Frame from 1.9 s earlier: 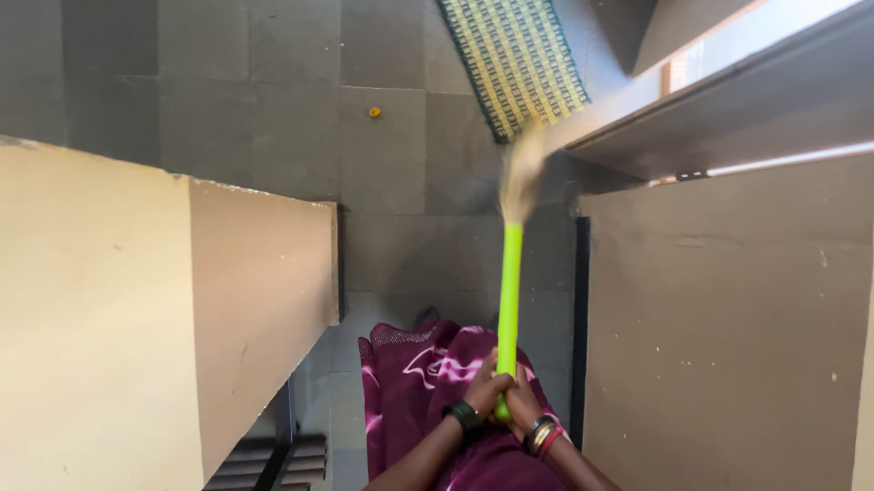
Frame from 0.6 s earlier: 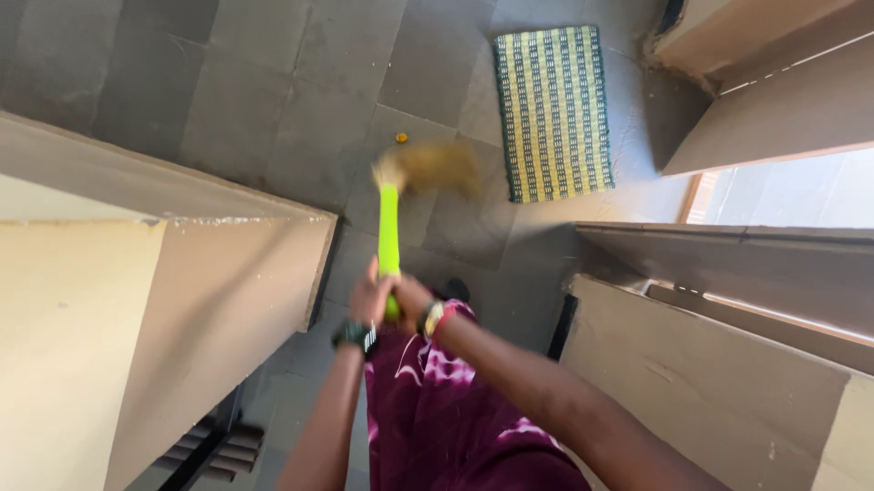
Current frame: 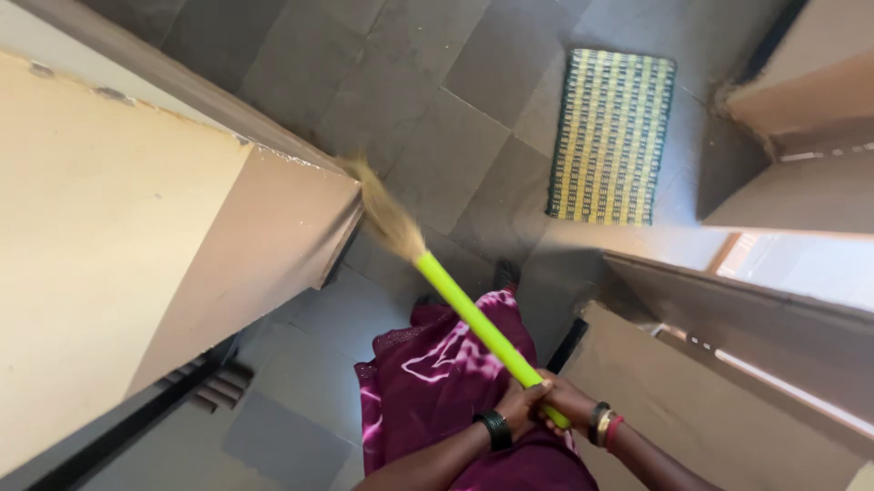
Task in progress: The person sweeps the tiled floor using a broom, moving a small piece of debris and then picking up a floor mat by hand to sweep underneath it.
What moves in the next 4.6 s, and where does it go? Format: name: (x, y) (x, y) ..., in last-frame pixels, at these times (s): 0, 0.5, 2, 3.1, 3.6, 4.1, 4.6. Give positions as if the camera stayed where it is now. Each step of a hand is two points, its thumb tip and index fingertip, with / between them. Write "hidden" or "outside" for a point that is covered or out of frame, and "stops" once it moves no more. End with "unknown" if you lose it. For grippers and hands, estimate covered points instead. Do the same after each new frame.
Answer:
grass broom with green handle: (432, 269) (524, 126) (453, 155) (457, 221) (576, 168) (619, 250) (500, 28)
left hand: (551, 381)/(541, 364) (596, 217)/(592, 216) (534, 195)/(528, 199) (595, 307)/(574, 294) (666, 261)/(661, 258) (606, 373)/(599, 353) (479, 143)/(464, 125)
right hand: (533, 382)/(527, 377) (594, 230)/(584, 225) (529, 207)/(522, 210) (588, 315)/(571, 287) (651, 270)/(640, 268) (568, 293)/(555, 287) (478, 136)/(468, 136)

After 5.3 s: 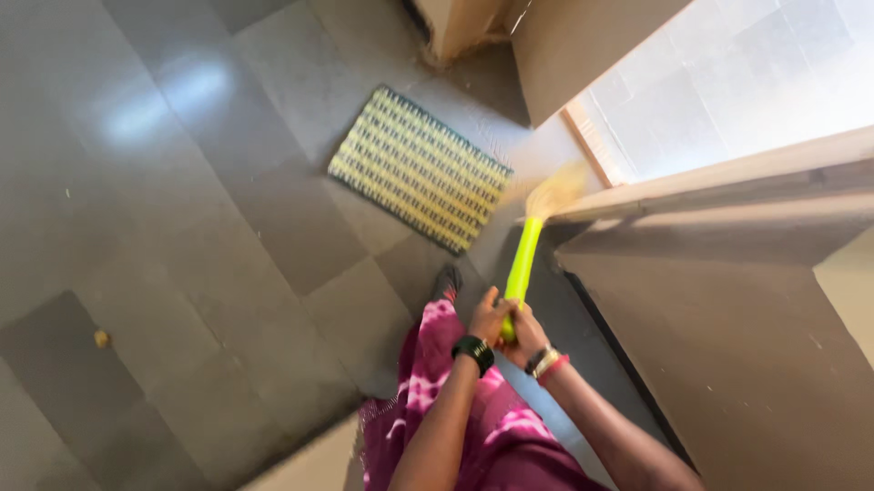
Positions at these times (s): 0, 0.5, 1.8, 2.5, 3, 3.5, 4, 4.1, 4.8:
grass broom with green handle: (531, 232) (468, 132) (481, 163) (542, 203) (429, 140) (475, 171) (395, 135) (457, 161) (336, 92)
left hand: (515, 306)/(497, 291) (518, 269)/(476, 241) (454, 239)/(457, 226) (492, 305)/(489, 281) (444, 278)/(418, 242) (457, 269)/(454, 249) (427, 277)/(396, 241) (451, 304)/(432, 267) (381, 202)/(376, 200)
right hand: (511, 308)/(502, 306) (505, 264)/(498, 247) (445, 241)/(449, 234) (490, 288)/(494, 281) (433, 281)/(438, 267) (449, 281)/(459, 263) (415, 294)/(424, 271) (441, 315)/(455, 294) (381, 217)/(384, 203)

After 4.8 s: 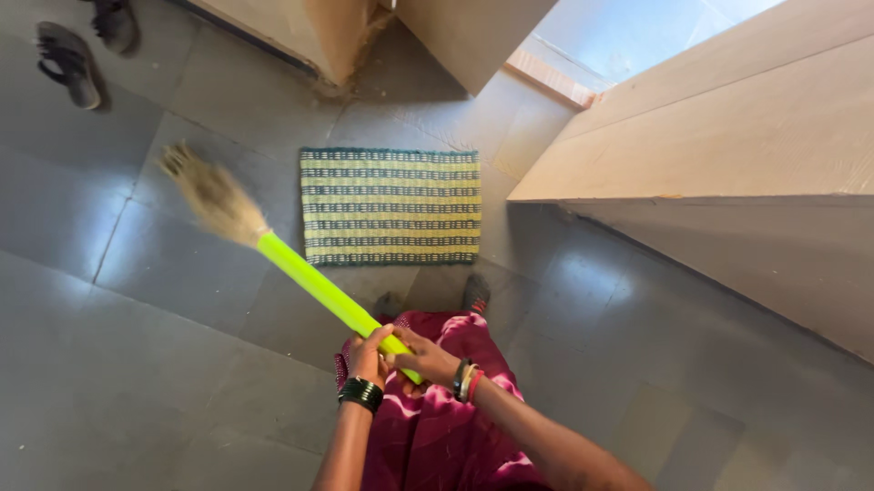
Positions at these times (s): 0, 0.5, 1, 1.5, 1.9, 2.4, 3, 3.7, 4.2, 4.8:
grass broom with green handle: (276, 251) (308, 251) (309, 253) (293, 265) (299, 262) (309, 256) (324, 253) (307, 254) (293, 282) (395, 243)
green and yellow striped mat: (391, 206) (391, 206) (391, 206) (391, 206) (391, 206) (391, 206) (391, 206) (382, 202) (415, 155) (493, 131)
tan door panel with metal handle: (717, 136) (717, 136) (684, 110) (601, 57) (642, 42) (622, 41) stops
plain tan door panel: (471, 34) (471, 34) (471, 34) (471, 34) outside outside stops
left hand: (389, 327)/(380, 318) (386, 323)/(379, 322) (392, 317)/(382, 320) (374, 335)/(368, 337) (380, 327)/(374, 329) (391, 324)/(383, 325) (430, 311)/(427, 312) (414, 330)/(412, 326) (394, 363)/(404, 355) (481, 356)/(477, 349)
right hand: (401, 356)/(392, 328) (608, 225)/(620, 229) (599, 145)/(593, 148) outside/(637, 2) outside outside (485, 151)/(513, 137) (408, 217)/(406, 210) (518, 146)/(519, 129) (453, 353)/(447, 334)

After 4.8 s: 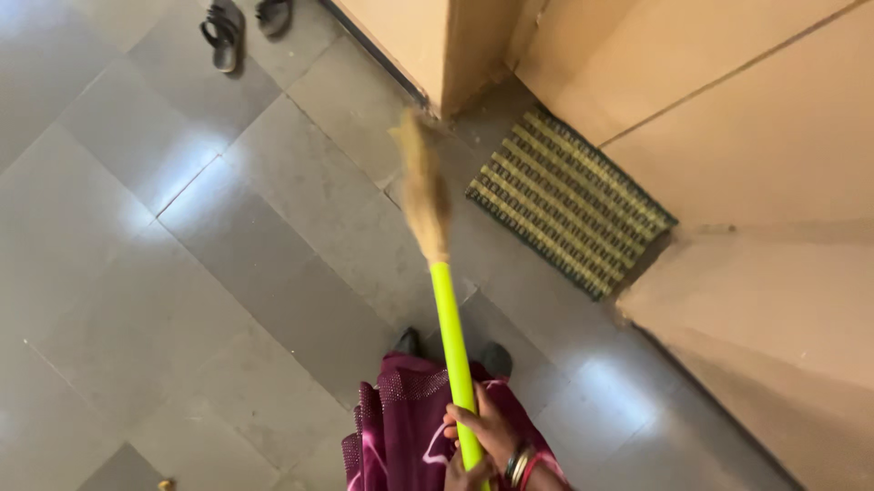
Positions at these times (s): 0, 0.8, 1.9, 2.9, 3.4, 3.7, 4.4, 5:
grass broom with green handle: (441, 278) (344, 325) (423, 314) (431, 400) (234, 397) (282, 269) (259, 211) (302, 145)
left hand: (490, 430)/(487, 420) (487, 416)/(486, 407) outside/(519, 473) outside (330, 470)/(330, 465) (408, 392)/(390, 359) (368, 266)/(361, 267) (357, 211)/(368, 214)
right hand: (463, 415)/(461, 392) (423, 444)/(426, 408) (489, 470)/(497, 425) outside (307, 474)/(314, 457) (360, 404)/(377, 352) (344, 276)/(355, 242) (354, 223)/(365, 215)

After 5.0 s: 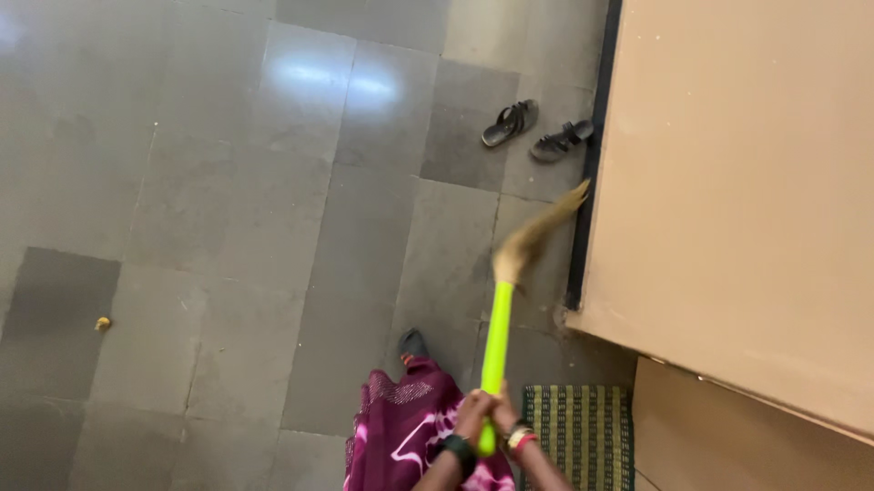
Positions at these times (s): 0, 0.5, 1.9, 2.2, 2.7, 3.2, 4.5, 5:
grass broom with green handle: (503, 296) (411, 210) (438, 285) (339, 188) (390, 382) (303, 255) (226, 465) (275, 451)
left hand: (491, 390)/(492, 393) (452, 355)/(430, 332) (564, 269)/(548, 279) (448, 197)/(439, 199) (518, 333)/(492, 347) (413, 248)/(400, 250) (385, 432)/(365, 443) (360, 383)/(355, 397)
right hand: (477, 388)/(484, 381) (431, 346)/(445, 326) (557, 292)/(537, 286) (442, 211)/(429, 200) (517, 360)/(491, 344) (420, 256)/(403, 252) (403, 421)/(367, 405) (372, 400)/(359, 402)

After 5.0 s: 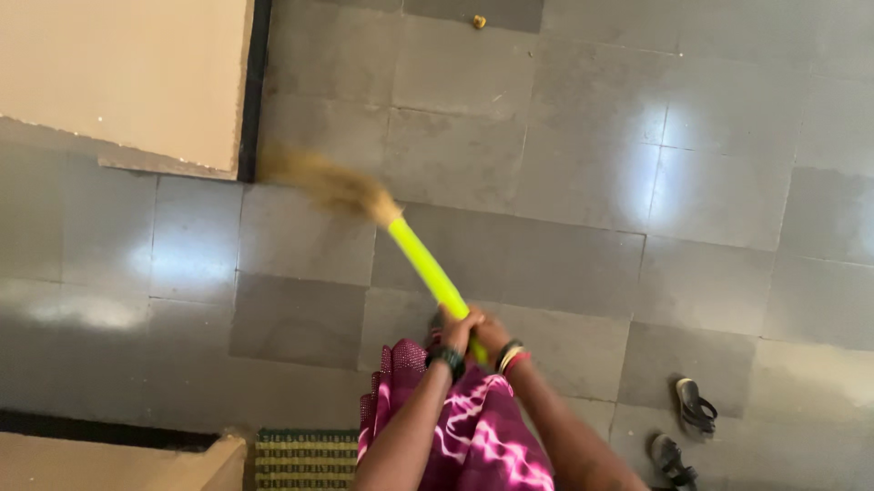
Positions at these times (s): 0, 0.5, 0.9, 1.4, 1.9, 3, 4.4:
grass broom with green handle: (403, 235) (358, 165) (353, 208) (364, 201) (402, 144) (418, 79) (350, 20)
left hand: (477, 320)/(452, 305) (419, 309)/(393, 282) (428, 279)/(397, 271) (431, 280)/(402, 270) (445, 237)/(424, 218) (453, 201)/(442, 178) (424, 90)/(396, 92)
right hand: (463, 333)/(455, 315) (419, 313)/(426, 277) (417, 282)/(408, 274) (422, 285)/(415, 276) (435, 242)/(427, 234) (451, 207)/(451, 184) (414, 97)/(409, 92)

